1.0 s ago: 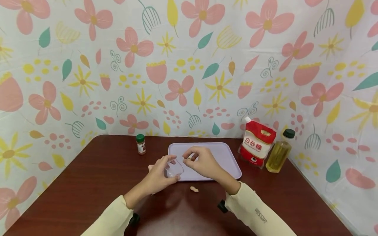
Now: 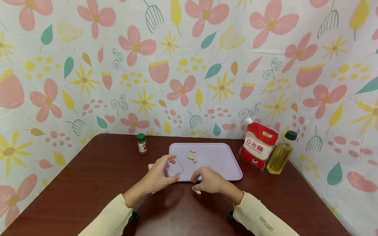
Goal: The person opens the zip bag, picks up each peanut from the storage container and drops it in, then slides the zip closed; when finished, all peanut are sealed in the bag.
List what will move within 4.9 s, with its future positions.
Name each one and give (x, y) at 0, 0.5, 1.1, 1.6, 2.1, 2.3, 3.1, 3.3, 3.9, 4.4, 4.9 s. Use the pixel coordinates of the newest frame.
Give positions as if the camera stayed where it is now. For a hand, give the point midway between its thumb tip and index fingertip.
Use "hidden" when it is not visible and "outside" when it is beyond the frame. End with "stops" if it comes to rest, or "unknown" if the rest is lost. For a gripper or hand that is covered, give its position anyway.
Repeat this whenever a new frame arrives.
peanut in shell: (198, 191) (195, 188) (176, 171) hidden hidden hidden hidden hidden hidden hidden hidden
peanut in shell: (195, 160) (195, 160) (195, 160) (195, 160) (195, 160) (195, 159) (195, 159) (195, 158) (189, 156) (179, 168) hidden
right hand: (198, 186) (201, 189) (185, 161) (195, 154) (200, 159) (200, 161) (200, 160) (200, 158) (193, 158) (187, 161) (192, 154)

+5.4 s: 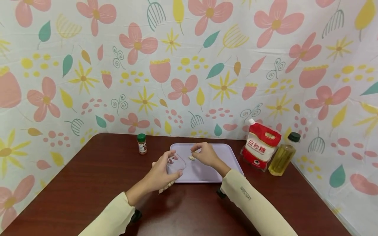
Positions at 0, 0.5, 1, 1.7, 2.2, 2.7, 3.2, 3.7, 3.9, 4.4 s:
clear zip bag: (174, 168) (173, 168) (174, 168) (175, 168) (175, 167) (174, 165) (177, 168) (183, 168) stops
peanut in shell: (192, 158) (191, 158) (191, 158) (187, 152) hidden hidden hidden hidden hidden hidden
left hand: (186, 161) (185, 162) (185, 162) (186, 162) (187, 161) (185, 160) (189, 163) (195, 163) stops

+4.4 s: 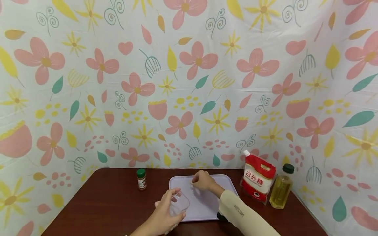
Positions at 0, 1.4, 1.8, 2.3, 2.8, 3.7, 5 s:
clear zip bag: (178, 207) (182, 210) (185, 211) (186, 217) (184, 217) (193, 208) (190, 208)
right hand: (198, 184) (196, 195) (200, 194) (196, 196) (197, 199) (209, 193) (202, 195)

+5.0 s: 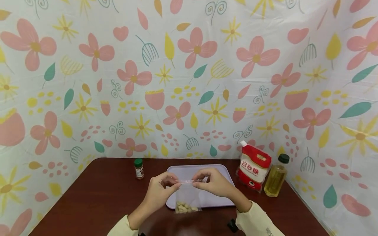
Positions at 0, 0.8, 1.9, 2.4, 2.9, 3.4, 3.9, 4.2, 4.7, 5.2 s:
clear zip bag: (187, 196) (188, 194) (195, 198) (190, 197) (187, 198) (185, 195) (185, 194) (186, 194) (188, 187) (187, 185)
left hand: (185, 182) (179, 182) (194, 186) (190, 184) (186, 185) (183, 182) (182, 182) (182, 181) (185, 176) (183, 172)
right hand: (199, 184) (204, 183) (194, 188) (193, 186) (195, 186) (202, 185) (206, 185) (208, 183) (209, 177) (202, 185)

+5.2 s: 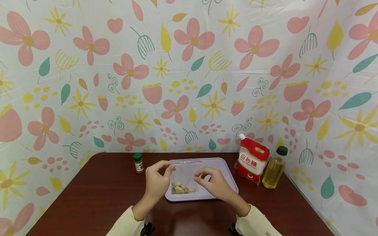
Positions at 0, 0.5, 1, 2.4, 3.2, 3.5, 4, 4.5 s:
clear zip bag: (185, 178) (181, 175) (180, 177) (182, 184) (185, 186) (185, 188) (184, 188) (182, 189)
left hand: (181, 165) (177, 163) (179, 165) (182, 173) (184, 175) (186, 176) (185, 176) (181, 175)
right hand: (200, 178) (201, 179) (199, 167) (192, 169) (187, 175) (187, 175) (191, 176) (198, 177)

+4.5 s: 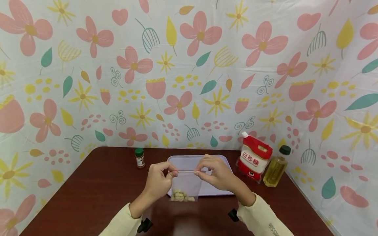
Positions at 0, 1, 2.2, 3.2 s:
clear zip bag: (185, 186) (165, 183) (153, 183) (154, 180)
left hand: (183, 172) (166, 171) (151, 172) (154, 165)
right hand: (201, 174) (200, 167) (173, 173) (171, 167)

